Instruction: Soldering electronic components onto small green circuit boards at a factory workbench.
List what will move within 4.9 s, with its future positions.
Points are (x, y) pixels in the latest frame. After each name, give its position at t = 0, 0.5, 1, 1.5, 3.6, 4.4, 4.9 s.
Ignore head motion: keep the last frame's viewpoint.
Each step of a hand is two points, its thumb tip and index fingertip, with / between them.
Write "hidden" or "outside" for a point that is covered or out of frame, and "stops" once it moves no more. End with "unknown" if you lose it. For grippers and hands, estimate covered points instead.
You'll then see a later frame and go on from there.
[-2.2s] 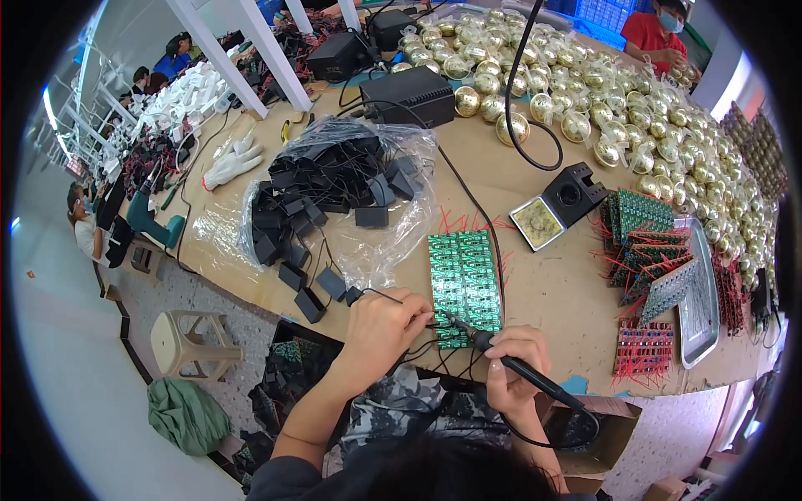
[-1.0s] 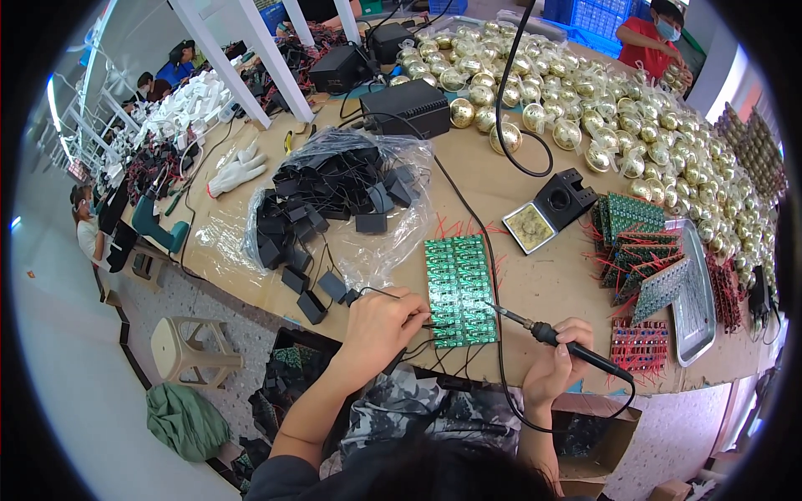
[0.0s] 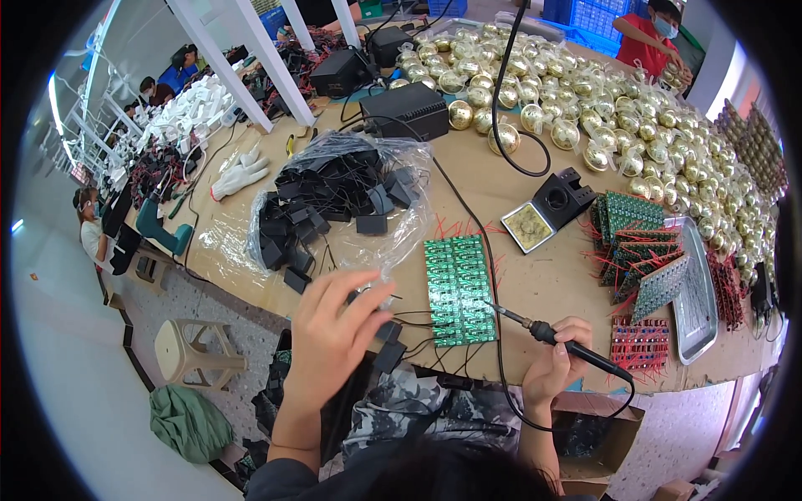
black soldering iron: (565, 343) (541, 343) (527, 342) (524, 343) (569, 337) (563, 337) (557, 336)
small black box with wires: (365, 293) (380, 288) (377, 292) (380, 295) (379, 308) (379, 308) hidden
left hand: (387, 320)/(388, 300) (433, 315)/(433, 309) (433, 319)/(434, 313) (433, 321)/(432, 320) (323, 261)/(318, 260) (384, 285)/(384, 277) (402, 304)/(397, 301)
right hand: (555, 344)/(559, 337) (531, 344)/(534, 338) (512, 338)/(513, 332) (510, 343)/(511, 336) (563, 334)/(563, 326) (557, 335)/(557, 326) (551, 336)/(551, 327)

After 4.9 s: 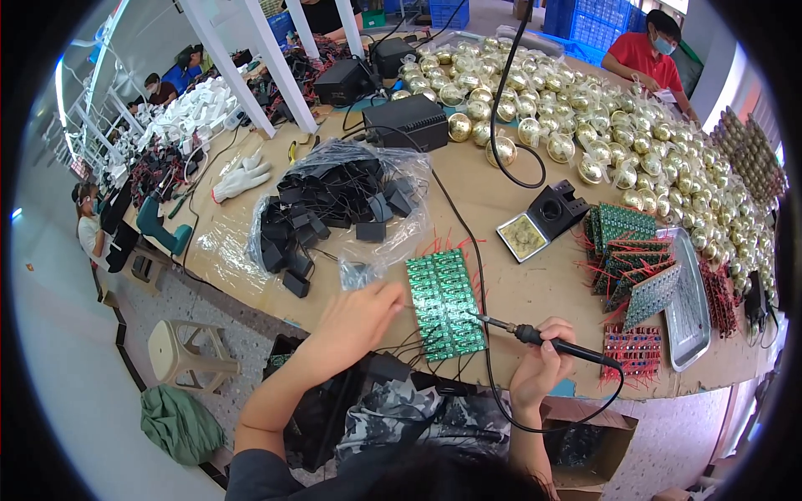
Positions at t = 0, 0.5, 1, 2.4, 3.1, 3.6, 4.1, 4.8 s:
black soldering iron: (551, 342) (506, 340) (494, 344) (535, 341) stops
left hand: (401, 309)/(397, 305) (402, 323)/(396, 320) (404, 326)/(395, 324) (404, 329)/(397, 326) (403, 329)/(397, 325) (398, 312)/(393, 301) (391, 310)/(383, 305) (417, 338)/(409, 337)
right hand: (545, 342)/(546, 333) (493, 339)/(496, 333) (480, 343)/(480, 337) (522, 343)/(526, 334) (529, 343)/(532, 333) stops

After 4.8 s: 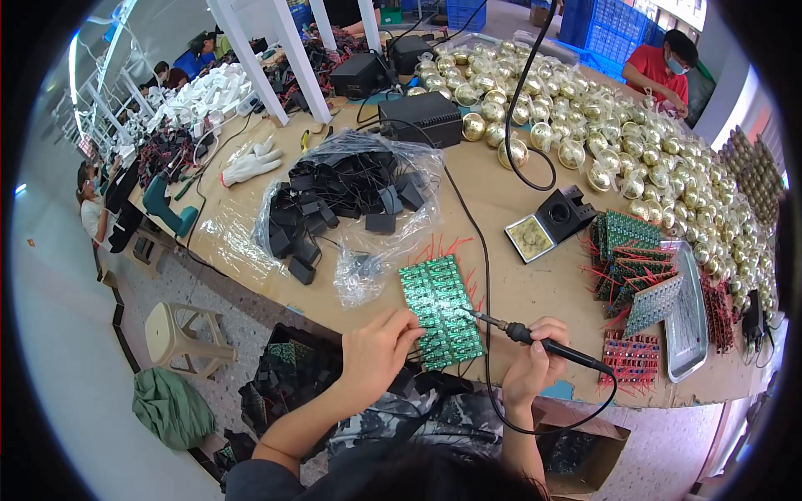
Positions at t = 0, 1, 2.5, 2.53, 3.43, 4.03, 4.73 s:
black soldering iron: (543, 342) (510, 344) (553, 337) (552, 336) (554, 337) (557, 339) (501, 330)
left hand: (421, 331)/(412, 329) (425, 328)/(418, 325) (424, 330)/(418, 325) (425, 330)/(418, 325) (347, 233)/(343, 229) (342, 182)/(357, 185) (401, 320)/(396, 316)
right hand: (533, 342)/(536, 333) (497, 346)/(498, 339) (548, 337)/(547, 328) (548, 337)/(547, 328) (551, 336)/(549, 329) (553, 337)/(552, 328) (489, 331)/(491, 324)

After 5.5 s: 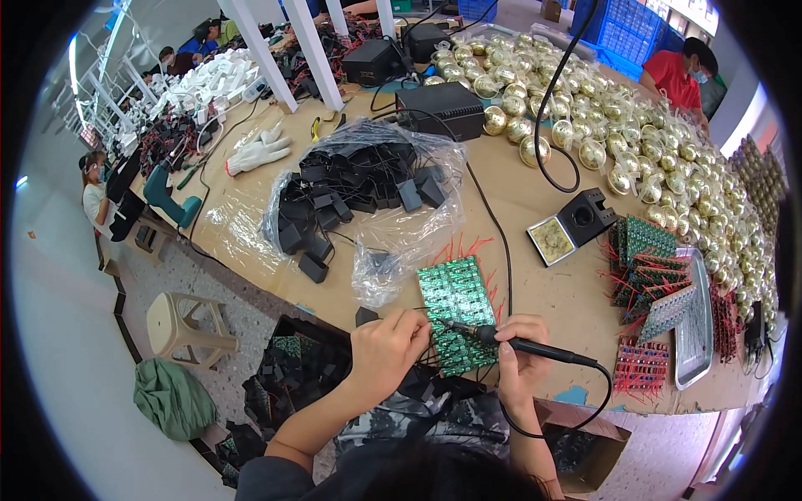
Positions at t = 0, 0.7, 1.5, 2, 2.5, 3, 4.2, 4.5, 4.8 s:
black soldering iron: (516, 339) (511, 342) (536, 343) (551, 348) (550, 349) (552, 350) (524, 346) (524, 346) (520, 352)
left hand: (427, 328)/(419, 328) (427, 328)/(419, 328) (426, 327)/(419, 327) (425, 327)/(419, 326) (408, 317)/(404, 303) (387, 312)/(377, 306) (435, 321)/(430, 323) stops

